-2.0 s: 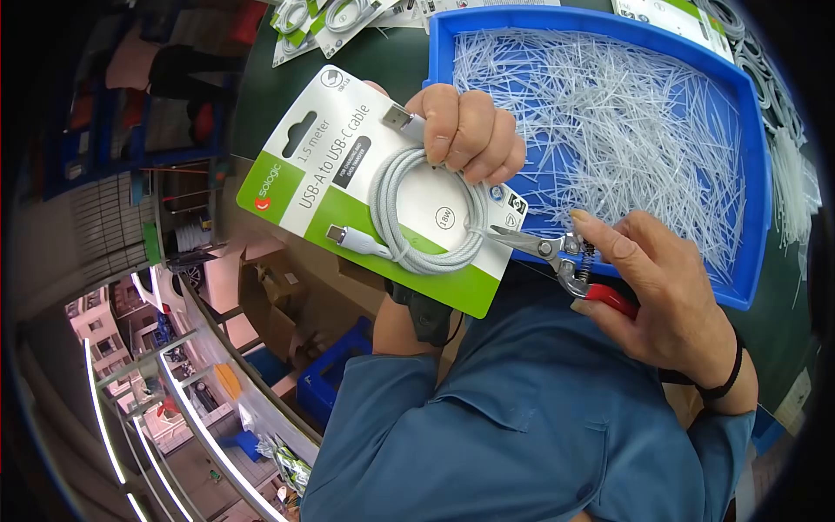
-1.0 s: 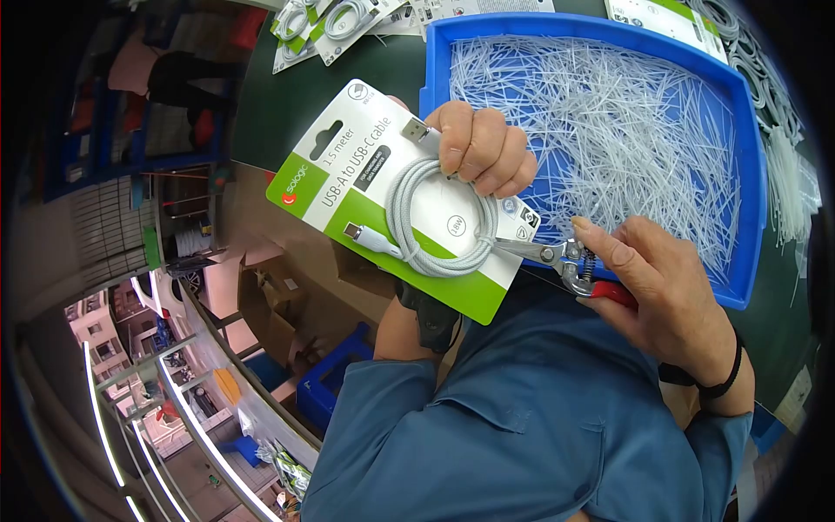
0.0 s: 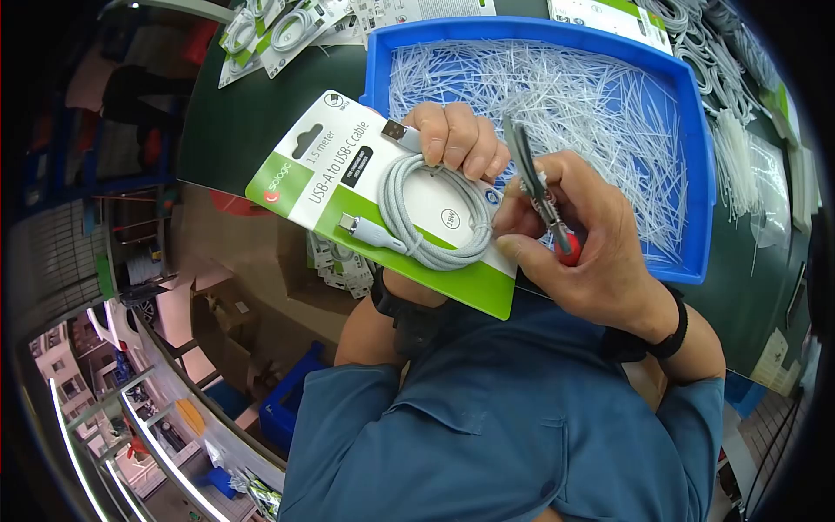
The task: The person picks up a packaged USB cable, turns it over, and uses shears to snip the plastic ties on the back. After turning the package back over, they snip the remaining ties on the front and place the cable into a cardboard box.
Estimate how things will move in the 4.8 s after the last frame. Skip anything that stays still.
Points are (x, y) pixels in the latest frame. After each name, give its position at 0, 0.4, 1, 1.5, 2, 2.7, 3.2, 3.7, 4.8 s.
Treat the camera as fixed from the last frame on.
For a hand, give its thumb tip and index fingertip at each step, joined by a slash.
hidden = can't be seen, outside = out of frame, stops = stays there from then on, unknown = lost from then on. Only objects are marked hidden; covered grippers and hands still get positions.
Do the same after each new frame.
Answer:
red-handled shears: (539, 196) (544, 203) (544, 174) (540, 174) (525, 133) (541, 157) (649, 127) (631, 127) (611, 146)
USB cable on green-white card: (391, 205) (386, 215) (413, 258) (493, 360) (512, 397) (473, 324) (454, 311) (268, 293) hidden
left hand: (416, 135)/(425, 160) (404, 155)/(428, 176) (371, 180)/(453, 215) (425, 330)/(478, 246) (480, 417)/(483, 281) (391, 394)/(458, 251) (383, 374)/(421, 249) (214, 304)/(241, 289) (287, 39)/(275, 17)
right hand: (511, 239)/(517, 189) (503, 247)/(516, 197) (509, 244)/(520, 198) (503, 232)/(529, 205) (490, 227)/(504, 191) (484, 223)/(505, 192) (585, 196)/(582, 168) (589, 167)/(592, 132) (615, 204)/(594, 122)

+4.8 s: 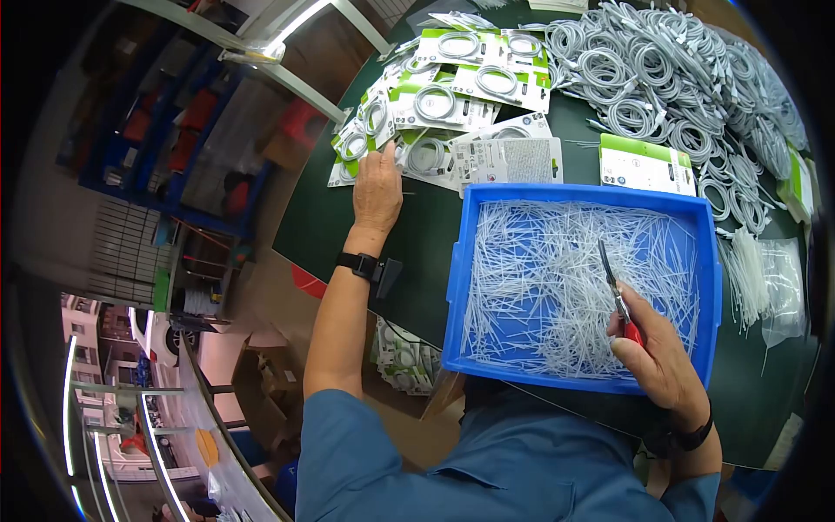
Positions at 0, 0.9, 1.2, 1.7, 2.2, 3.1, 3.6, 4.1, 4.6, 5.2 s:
red-handled shears: (620, 303) (580, 316) (586, 317) (594, 340) (597, 351) (598, 362) (588, 349) (587, 350) (617, 333) (536, 372)
USB cable on green-white card: (378, 120) (507, 279) (517, 285) (531, 288) (534, 282) (536, 286) (557, 294) (558, 294) (471, 269) (425, 327)
left hand: (399, 171)/(391, 148) (486, 282)/(492, 250) (500, 290)/(505, 254) (506, 282)/(514, 259) (516, 286)/(520, 249) (518, 286)/(522, 251) (546, 301)/(547, 259) (548, 293)/(551, 258) (422, 256)/(461, 253) (427, 246)/(457, 316)
right hand: (615, 344)/(613, 283) (588, 355)/(598, 289) (593, 352)/(602, 289) (601, 379)/(612, 316) (603, 391)/(613, 328) (603, 393)/(613, 340) (590, 385)/(605, 325) (588, 380)/(603, 325) (612, 373)/(623, 308) (559, 408)/(547, 350)

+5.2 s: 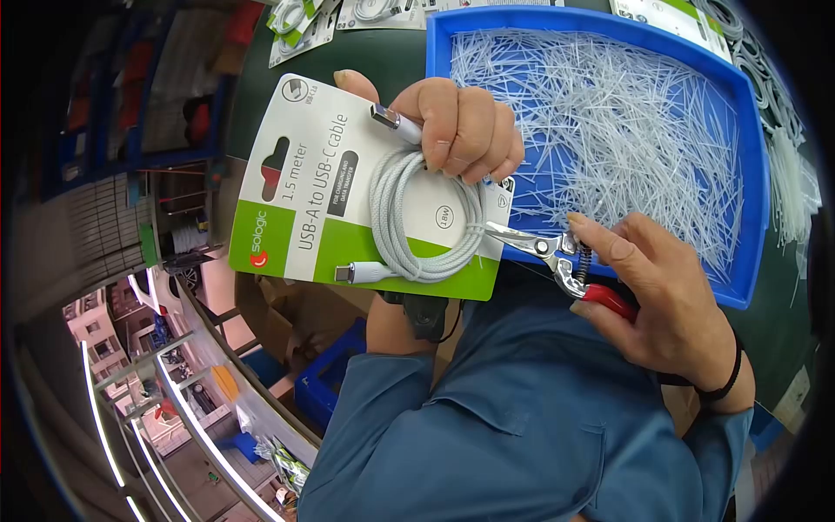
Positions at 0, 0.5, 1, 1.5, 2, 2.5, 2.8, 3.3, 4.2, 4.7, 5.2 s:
red-handled shears: (557, 253) (559, 255) (590, 245) (616, 205) (634, 217) (650, 197) (645, 202) (641, 208) (652, 180) (649, 186) (646, 204)
USB cable on green-white card: (372, 193) (382, 196) (396, 200) (458, 258) (309, 253) hidden hidden hidden hidden hidden hidden
USB cable on green-white card: outside outside outside outside outside outside outside outside (530, 80) (552, 117) (570, 149)
left hand: (352, 64)/(421, 167) (343, 74)/(426, 165) (338, 92)/(420, 162) (343, 130)/(504, 187) (221, 217)/(300, 215) (248, 127)/(262, 129) outside outside (486, 58)/(499, 37) (520, 100)/(527, 66) (553, 136)/(554, 97)
right hand: (590, 307)/(575, 221) (590, 307)/(575, 223) (609, 285)/(597, 207) (582, 255)/(593, 211) (620, 242)/(637, 197) (635, 238)/(656, 177) (637, 242)/(656, 183) (640, 243)/(658, 188) (648, 241)/(680, 141) (647, 243)/(673, 152) (646, 254)/(673, 172)

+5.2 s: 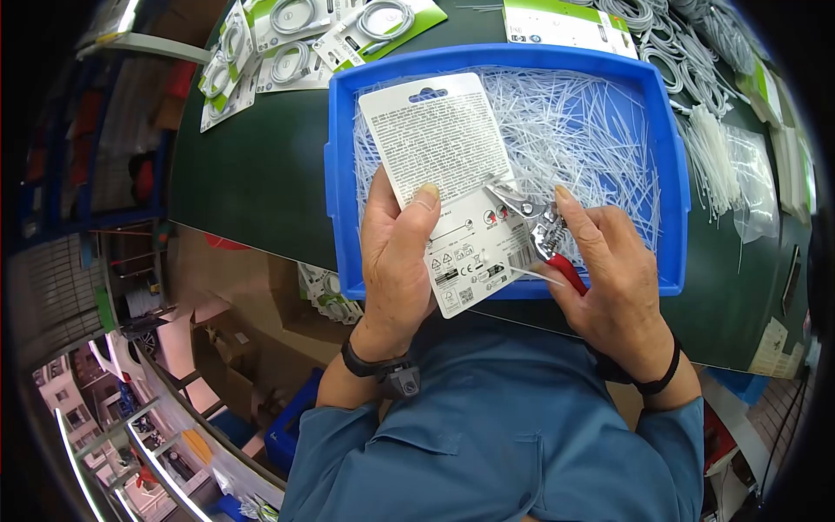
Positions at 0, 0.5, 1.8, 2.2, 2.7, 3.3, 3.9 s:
red-handled shears: (539, 224) (539, 245) (522, 261) (509, 263) (511, 260) (519, 270) (559, 229)
USB cable on green-white card: (447, 193) (468, 213) (408, 190) (412, 190) (420, 189) (430, 189) (345, 150)
left hand: (426, 187)/(431, 146) (440, 190)/(462, 166) (349, 173)/(391, 147) (358, 174)/(396, 147) unknown
right hand: (550, 270)/(558, 189) (550, 292)/(557, 217) (541, 300)/(532, 229) (530, 307)/(520, 230) (533, 296)/(521, 227) (547, 307)/(535, 242) (564, 288)/(564, 187)

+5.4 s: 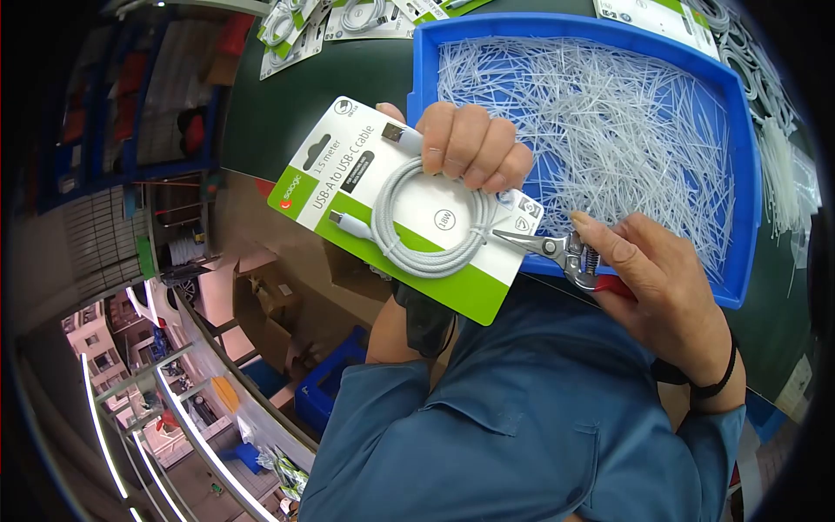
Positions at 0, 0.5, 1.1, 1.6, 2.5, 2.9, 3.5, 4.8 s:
red-handled shears: (565, 253) (576, 224) (645, 223) (672, 172) (650, 186) (673, 207) (683, 175) (626, 195)
USB cable on green-white card: (407, 211) (449, 211) (380, 240) (310, 247) hidden hidden hidden hidden
USB cable on green-white card: outside outside outside outside outside outside outside (533, 168)
left hand: (392, 97)/(424, 172) (453, 106)/(484, 173) (349, 180)/(421, 212) (278, 268)/(289, 243) outside (493, 3)/outside outside (494, 129)/(501, 95)
right hand: (602, 288)/(574, 216) (563, 253)/(578, 197) (611, 235)/(615, 214) (647, 202)/(652, 148) (637, 240)/(653, 159) (664, 257)/(673, 174) (667, 246)/(695, 137) (633, 253)/(649, 165)

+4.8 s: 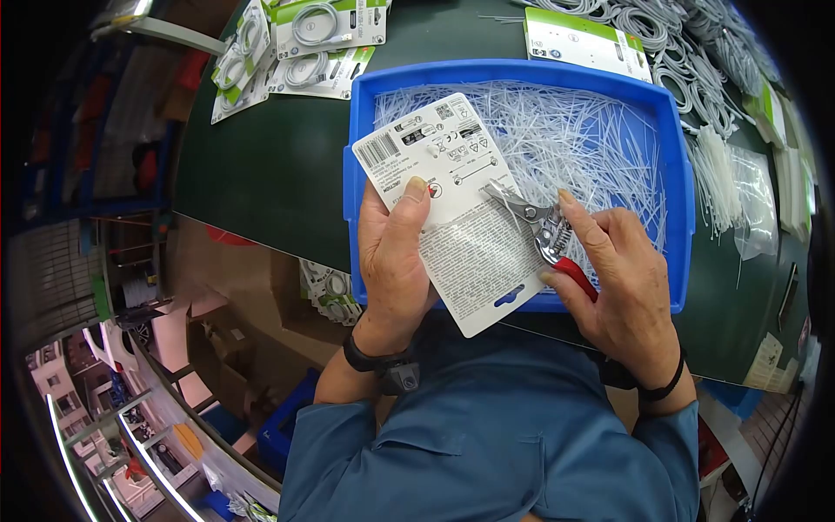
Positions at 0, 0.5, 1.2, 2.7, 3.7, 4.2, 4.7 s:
red-handled shears: (544, 227) (550, 252) (518, 265) (558, 234) (547, 244) (491, 263) (490, 270)
USB cable on green-white card: (454, 213) (478, 229) (477, 227) (510, 255) (335, 257) (337, 265) (344, 269)
left hand: (415, 182)/(424, 148) (450, 194)/(458, 160) (450, 191)/(459, 162) (499, 216)/(511, 178) (339, 192)/(359, 212) (354, 207)/(393, 234) (354, 186)/(417, 204)
right hand: (557, 278)/(564, 197) (560, 300)/(571, 226) (535, 314)/(536, 234) (567, 279)/(577, 207) (558, 301)/(565, 210) (530, 321)/(510, 228) (526, 335)/(504, 236)

